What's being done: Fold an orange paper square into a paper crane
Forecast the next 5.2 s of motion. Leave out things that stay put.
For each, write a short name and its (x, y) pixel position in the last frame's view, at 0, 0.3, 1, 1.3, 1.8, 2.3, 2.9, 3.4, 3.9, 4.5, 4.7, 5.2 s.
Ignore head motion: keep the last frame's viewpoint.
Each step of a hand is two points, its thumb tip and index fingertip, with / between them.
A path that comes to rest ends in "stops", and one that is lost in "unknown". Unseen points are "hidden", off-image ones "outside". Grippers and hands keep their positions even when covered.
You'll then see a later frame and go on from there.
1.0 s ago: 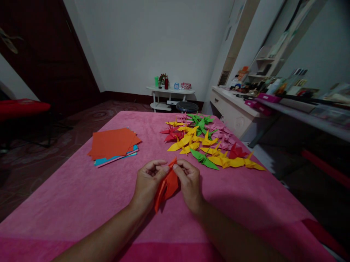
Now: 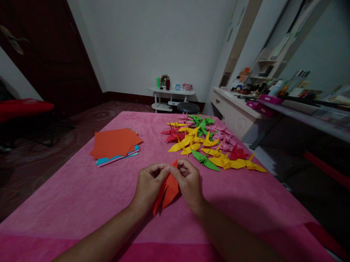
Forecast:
orange folded origami paper: (168, 188) (170, 191) (170, 186) (175, 179) (162, 174) (166, 164) (160, 157) (165, 168) (163, 168) (170, 175) (169, 175) (168, 178)
left hand: (172, 168)/(172, 170) (173, 170)/(173, 173) (174, 172)/(172, 169) (174, 172)/(172, 172) (161, 167)/(159, 165) (151, 163)/(150, 155) (159, 159)/(162, 169) (162, 165)/(159, 177) (161, 164)/(162, 168) (168, 171)/(162, 165) (167, 169)/(163, 167) (166, 168)/(164, 170)
right hand: (172, 167)/(176, 172) (174, 165)/(177, 173) (173, 165)/(175, 167) (180, 161)/(182, 167) (175, 163)/(175, 167) (182, 158)/(183, 160) (172, 168)/(169, 168) (173, 163)/(172, 167) (168, 169)/(168, 179) (171, 167)/(169, 165) (171, 167)/(168, 165) (170, 168)/(169, 168)

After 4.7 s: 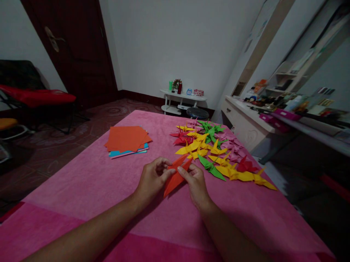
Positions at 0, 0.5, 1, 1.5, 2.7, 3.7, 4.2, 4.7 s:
orange folded origami paper: (176, 176) (175, 178) (176, 181) (174, 181) (174, 182) (177, 186) (177, 187) (177, 191)
left hand: (175, 170)/(171, 167) (174, 168)/(172, 170) (173, 170)/(173, 174) (171, 169)/(171, 167) (178, 173)/(177, 172) (177, 174)/(180, 175) (178, 174)/(179, 178) (180, 175)/(181, 182)
right hand: (179, 168)/(176, 166) (178, 169)/(177, 170) (178, 170)/(178, 169) (176, 171)/(176, 168) (183, 169)/(180, 168) (181, 171)/(181, 172) (184, 168)/(182, 171) (185, 168)/(184, 176)

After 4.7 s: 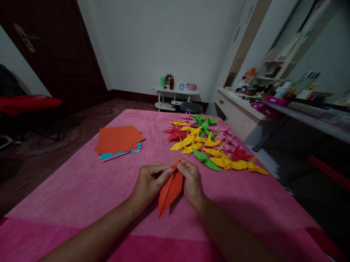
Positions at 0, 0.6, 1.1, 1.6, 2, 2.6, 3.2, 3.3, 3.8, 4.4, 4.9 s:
orange folded origami paper: (171, 187) (170, 187) (171, 188) (172, 190) (173, 188) (167, 169) (170, 157) (171, 156) (171, 158) (166, 158) (167, 160)
left hand: (173, 171)/(175, 178) (172, 169)/(176, 172) (170, 171)/(174, 176) (172, 173)/(174, 179) (174, 173)/(172, 179) (167, 164)/(168, 160) (166, 162)/(168, 163) (164, 160)/(168, 164) (159, 160)/(162, 159) (156, 160)/(157, 152) (159, 161)/(156, 149)
right hand: (178, 164)/(177, 172) (173, 166)/(175, 168) (174, 166)/(174, 168) (178, 164)/(177, 171) (184, 158)/(177, 170) (174, 162)/(174, 168) (176, 160)/(178, 161) (176, 159)/(180, 161) (178, 158)/(182, 150) (181, 161)/(178, 162) (184, 165)/(176, 164)

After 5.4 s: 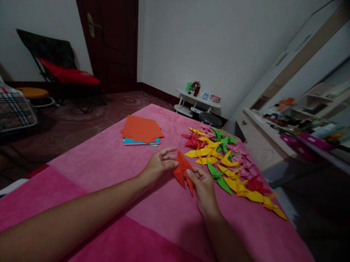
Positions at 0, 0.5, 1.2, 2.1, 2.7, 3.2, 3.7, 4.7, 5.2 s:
orange folded origami paper: (183, 171) (181, 174) (186, 186) (184, 173) (190, 186) (182, 184) (183, 187) (186, 179) (187, 181)
left hand: (179, 164)/(178, 150) (183, 167)/(184, 165) (190, 174)/(190, 176) (180, 161)/(178, 163) (184, 175)/(183, 173) (173, 174)/(172, 174) (175, 183)/(179, 186) (184, 180)/(184, 181) (180, 188)/(177, 189)
right hand: (186, 171)/(186, 170) (186, 171)/(184, 171) (194, 167)/(193, 171) (192, 170)/(193, 170) (196, 179)/(195, 180) (186, 179)/(185, 179) (188, 182)/(184, 181) (187, 181)/(186, 180) (187, 189)/(186, 192)

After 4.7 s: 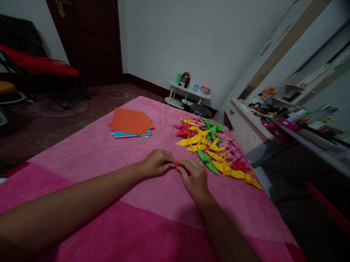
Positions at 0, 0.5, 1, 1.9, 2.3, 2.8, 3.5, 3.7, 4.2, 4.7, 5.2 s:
orange folded origami paper: (178, 165) (178, 166) (178, 170) (180, 171) (177, 167) (170, 163) (172, 166) (179, 162) (177, 164) (173, 157) (175, 170)
left hand: (176, 166)/(176, 167) (173, 174)/(170, 175) (164, 175)/(167, 175) (170, 178)/(173, 179) (165, 158)/(166, 158) (168, 159)/(162, 170) (168, 162)/(171, 161) (166, 157)/(168, 149) (173, 164)/(168, 174) (169, 158)/(166, 170) (170, 179)/(172, 177)
right hand: (179, 167)/(178, 166) (179, 173)/(178, 177) (191, 181)/(189, 183) (189, 164)/(186, 160) (182, 167)/(186, 170) (172, 161)/(173, 170) (176, 164)/(172, 165) (188, 161)/(183, 161) (187, 163)/(180, 168) (181, 159)/(185, 151) (179, 167)/(174, 163)

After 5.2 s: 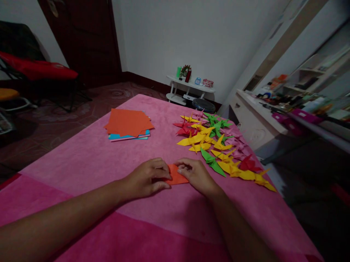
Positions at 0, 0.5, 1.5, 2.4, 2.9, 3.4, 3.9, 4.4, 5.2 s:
orange folded origami paper: (175, 175) (173, 175) (170, 175) (176, 167) (172, 169) (171, 167) (174, 175) (173, 181) (173, 183)
left hand: (170, 186)/(172, 183) (168, 181)/(170, 184) (154, 173)/(163, 177) (159, 155)/(160, 152) (166, 168)/(162, 176) (166, 168)/(160, 174) (168, 170)/(164, 181) (169, 169)/(168, 177) (170, 174)/(167, 184)
right hand: (180, 170)/(174, 166) (178, 183)/(174, 184) (179, 182)/(176, 183) (178, 170)/(183, 174) (173, 171)/(180, 177) (175, 169)/(180, 169) (172, 173)/(173, 170) (171, 177)/(172, 168) (169, 171)/(173, 173)

